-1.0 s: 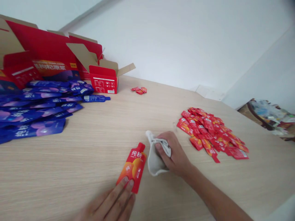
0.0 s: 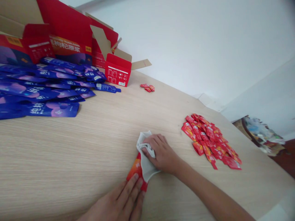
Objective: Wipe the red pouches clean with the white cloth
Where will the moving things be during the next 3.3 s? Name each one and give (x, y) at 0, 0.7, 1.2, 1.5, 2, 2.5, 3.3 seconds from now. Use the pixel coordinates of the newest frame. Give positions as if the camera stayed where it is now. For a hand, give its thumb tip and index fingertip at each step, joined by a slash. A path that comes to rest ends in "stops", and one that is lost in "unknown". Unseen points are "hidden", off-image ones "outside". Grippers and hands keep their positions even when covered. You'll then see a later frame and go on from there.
white cloth: (147, 155) (145, 154) (135, 182) (144, 154) (132, 184) (156, 136) (166, 140)
red pouch: (138, 170) (137, 171) (144, 153) (137, 171) (144, 153) (141, 165) (136, 168)
left hand: (134, 213)/(142, 197) (136, 217)/(143, 198) (134, 220)/(141, 203) (136, 212)/(143, 197) (135, 214)/(141, 200) (140, 211)/(149, 195) (152, 151)/(147, 144)
right hand: (144, 151)/(142, 146) (143, 148)/(142, 143) (134, 181)/(133, 171) (143, 150)/(143, 144) (135, 180)/(133, 170) (158, 131)/(158, 127) (170, 134)/(168, 130)

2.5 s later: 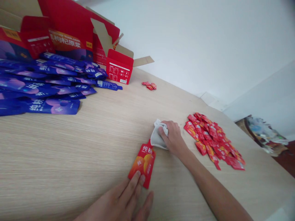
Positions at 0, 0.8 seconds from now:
white cloth: (159, 135) (168, 139)
left hand: (142, 212)/(151, 196) (154, 150)/(150, 143)
right hand: (161, 130)/(160, 126) (173, 133)/(170, 129)

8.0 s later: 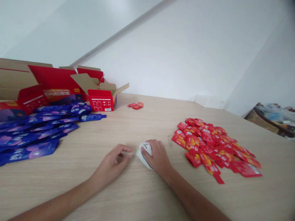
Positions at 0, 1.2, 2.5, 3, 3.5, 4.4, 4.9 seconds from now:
white cloth: (144, 154) (140, 152) (144, 154) (142, 157) (125, 176) (130, 165) (128, 173)
red pouch: (136, 107) (136, 106) hidden hidden (115, 213) (116, 211) (116, 210)
left hand: (129, 155)/(130, 152) (141, 111)/(140, 107) unknown
right hand: (144, 149)/(145, 145) (139, 155)/(138, 149) (146, 147)/(146, 142) (145, 151)/(144, 146) (125, 176)/(124, 169) (133, 164)/(130, 156) (127, 173)/(128, 165)

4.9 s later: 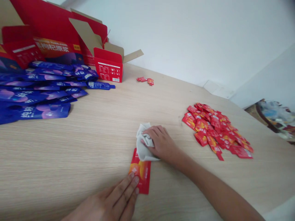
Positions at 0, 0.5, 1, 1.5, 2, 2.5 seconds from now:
white cloth: (145, 142) (140, 162) (136, 179) (151, 142) (144, 151) (138, 176)
red pouch: (140, 169) (141, 183) (145, 146) (142, 171) (142, 177) (146, 144)
left hand: (137, 215)/(140, 195) (137, 219)/(139, 198) (138, 214)/(136, 201) (137, 210)/(141, 193) (135, 212)/(140, 193) outside/(138, 202)
right hand: (144, 142)/(144, 136) (137, 160)/(136, 151) (137, 176)/(133, 166) (153, 138)/(152, 132) (142, 148)/(143, 140) (138, 174)/(132, 165)

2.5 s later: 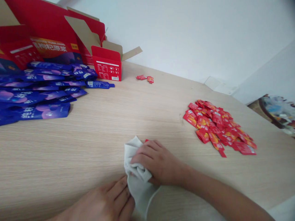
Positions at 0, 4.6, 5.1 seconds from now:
white cloth: (139, 174) (137, 170) (146, 162)
right hand: (139, 172)/(133, 163) (142, 168)/(135, 160) (147, 153)/(143, 146)

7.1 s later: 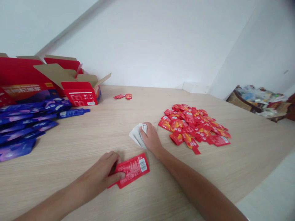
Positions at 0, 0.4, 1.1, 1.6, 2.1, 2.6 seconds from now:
red pouch: (131, 171) (119, 159) hidden hidden hidden hidden
left hand: (124, 171)/(117, 171) (116, 159)/(109, 165) unknown

